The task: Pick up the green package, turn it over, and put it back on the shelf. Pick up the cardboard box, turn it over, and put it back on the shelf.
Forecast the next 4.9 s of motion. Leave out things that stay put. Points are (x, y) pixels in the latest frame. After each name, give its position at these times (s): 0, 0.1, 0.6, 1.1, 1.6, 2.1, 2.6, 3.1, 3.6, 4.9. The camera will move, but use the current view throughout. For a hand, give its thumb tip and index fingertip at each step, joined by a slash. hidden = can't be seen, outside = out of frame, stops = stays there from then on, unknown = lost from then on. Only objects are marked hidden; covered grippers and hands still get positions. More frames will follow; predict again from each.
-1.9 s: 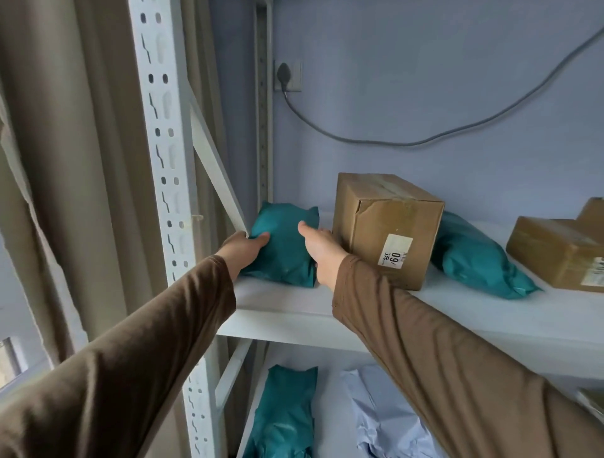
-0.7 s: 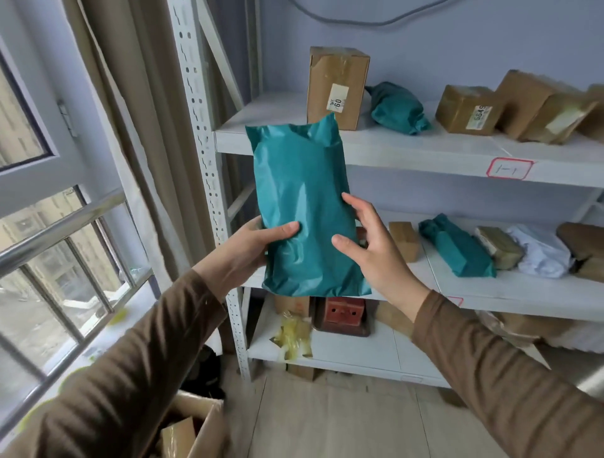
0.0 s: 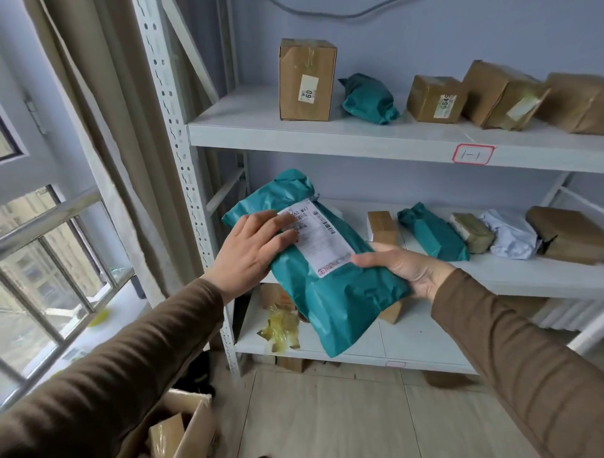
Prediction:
green plastic mailer package: (319, 260) (310, 242) (266, 153) (238, 88) (243, 92) stops
large cardboard box: (307, 80) (307, 80) (307, 80) (307, 80) (307, 80) (306, 79) (310, 71) (341, 125) (329, 240) (332, 227)
left hand: (285, 247)/(292, 225) (278, 242)/(274, 204) (266, 197)/(240, 173) (233, 102)/(227, 100) (242, 95)/(231, 97) (286, 29)/(276, 50) (288, 44)/(296, 58) (322, 173)/(305, 131) (324, 266)/(329, 232) (264, 214)/(297, 226)
right hand: (352, 265)/(336, 257) (337, 266)/(327, 247) (284, 178)/(287, 169) (250, 103)/(251, 95) (255, 103)/(259, 94) (326, 35)/(342, 35) (327, 35)/(333, 56) (380, 158)/(365, 156) (387, 268)/(360, 266) (396, 227)/(385, 231)

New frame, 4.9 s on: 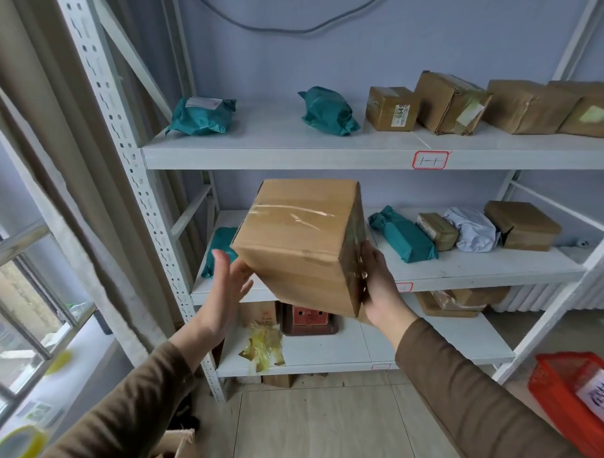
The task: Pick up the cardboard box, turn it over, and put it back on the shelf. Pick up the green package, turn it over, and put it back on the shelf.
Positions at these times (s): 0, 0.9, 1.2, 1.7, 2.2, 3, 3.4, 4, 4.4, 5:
large cardboard box: (302, 244) (327, 249) (332, 233) (278, 113) (271, 102) stops
long green plastic mailer package: (328, 110) (328, 110) (328, 110) (328, 110) (328, 110) (328, 110) (340, 107) (372, 125) (386, 204) (433, 250)
left hand: (227, 241)/(265, 248) (277, 315)/(277, 256) (289, 306)/(284, 246) (238, 107)/(255, 113) (242, 65)/(246, 87) (341, 48)/(330, 36) (339, 94)/(333, 103) (361, 124)/(359, 134) (394, 212)/(383, 204) (387, 229)/(417, 217)
right hand: (364, 240)/(355, 244) (369, 234)/(355, 244) (377, 231)/(355, 237) (337, 94)/(314, 109) (297, 83)/(300, 94) (358, 88)/(359, 91) (348, 97)/(344, 104) (388, 145)/(383, 130) (420, 241)/(410, 211) (516, 204)/(460, 228)

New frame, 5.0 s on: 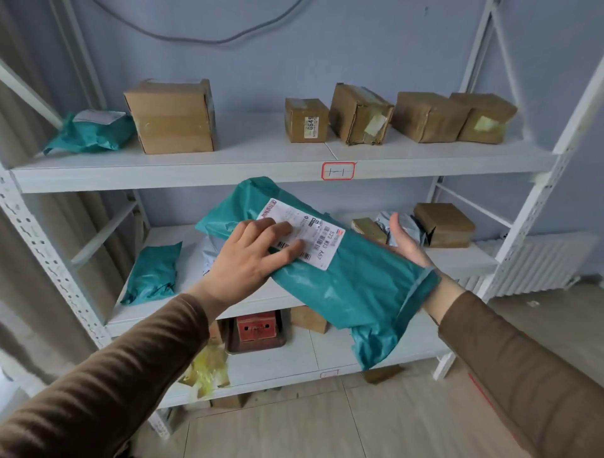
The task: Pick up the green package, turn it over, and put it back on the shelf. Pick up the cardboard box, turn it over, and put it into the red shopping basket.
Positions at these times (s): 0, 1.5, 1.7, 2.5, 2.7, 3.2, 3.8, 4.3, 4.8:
long green plastic mailer package: (323, 264) (261, 127) (264, 128) (254, 125) stops
small cardboard box with labels: (307, 120) (307, 120) (307, 120) (314, 116) (331, 109) (399, 192) (419, 251) (414, 260) (389, 250)
left hand: (276, 246)/(296, 235) (258, 126)/(246, 132) (256, 119)/(234, 122) (308, 104)/(312, 109) (318, 106)/(322, 103) (403, 205)/(380, 201) (454, 262)/(411, 255) (420, 278)/(416, 250) (379, 280)/(383, 244)
right hand: (392, 215)/(347, 240) (283, 141)/(279, 136) (293, 131)/(294, 135) (325, 100)/(327, 111) (354, 91)/(352, 102) (446, 202)/(450, 198) (475, 259)/(461, 244) (484, 236)/(446, 238) (456, 249)/(434, 233)

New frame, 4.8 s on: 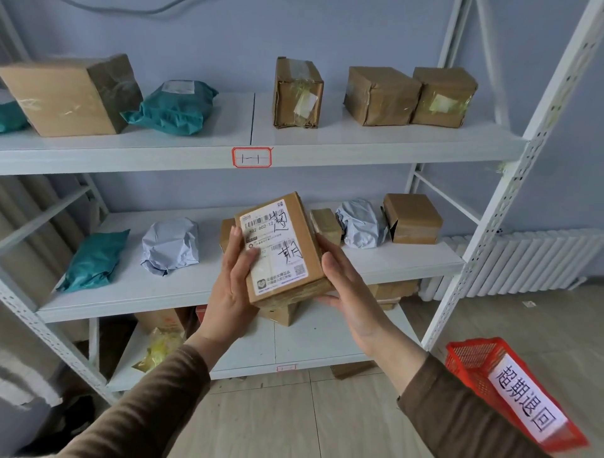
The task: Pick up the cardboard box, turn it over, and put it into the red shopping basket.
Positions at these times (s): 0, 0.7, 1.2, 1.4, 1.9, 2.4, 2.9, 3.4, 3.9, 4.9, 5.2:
small cardboard box with labels: (283, 250) (369, 264) (464, 301) (515, 313) (591, 313) (591, 314) (549, 348) (495, 374) (472, 379) (494, 376) (494, 376)
left hand: (267, 283)/(252, 245) (351, 277)/(343, 260) (444, 309)/(434, 297) (495, 320)/(482, 313) (573, 324)/(561, 317) (580, 325)/(562, 320) (554, 363)/(530, 359) (499, 388)/(498, 389) (470, 388)/(470, 392) (494, 365)/(494, 369) (524, 313)/(518, 317)
right hand: (316, 255)/(312, 234) (387, 285)/(387, 274) (479, 324)/(477, 315) (530, 337)/(531, 337) outside/(603, 329) outside/(598, 328) (563, 359)/(557, 355) (505, 384)/(500, 382) (481, 388)/(480, 386) (509, 363)/(503, 361) (540, 308)/(529, 306)

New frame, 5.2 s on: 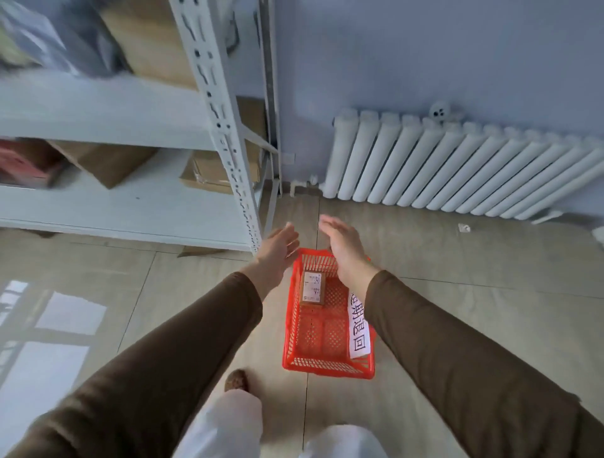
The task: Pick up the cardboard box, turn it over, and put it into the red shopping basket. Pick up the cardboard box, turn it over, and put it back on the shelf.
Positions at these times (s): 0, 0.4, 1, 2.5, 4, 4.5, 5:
left hand: (295, 226)/(298, 230) outside unknown
right hand: (318, 225)/(317, 218) outside unknown

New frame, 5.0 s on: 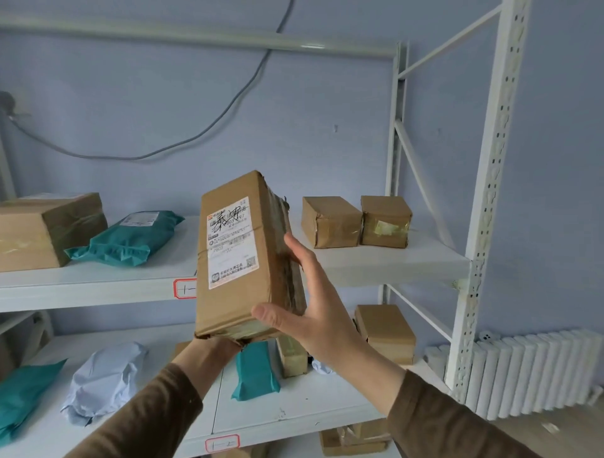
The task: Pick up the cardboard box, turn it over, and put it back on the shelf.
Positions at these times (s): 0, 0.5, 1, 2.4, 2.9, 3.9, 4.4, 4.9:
worn cardboard box with yellow tape: (245, 257) (278, 255) (259, 234) (251, 224) stops
plain brown taped cardboard box: (331, 221) (331, 221) (331, 221) (329, 221) (331, 214) (338, 258) (306, 265) (334, 277)
left hand: (241, 277)/(261, 270) (240, 249)/(261, 255) (244, 224)/(252, 231) (320, 213)/(315, 215) (317, 211)/(313, 215) (315, 267)/(313, 253) (277, 287)/(297, 282) (291, 310)/(296, 291)
right hand: (255, 307)/(284, 239) (305, 245)/(296, 255) (270, 214)/(272, 228) (345, 211)/(358, 207) (349, 201)/(353, 205) (386, 277)/(360, 271) (308, 319)/(336, 276) (345, 339)/(373, 276)

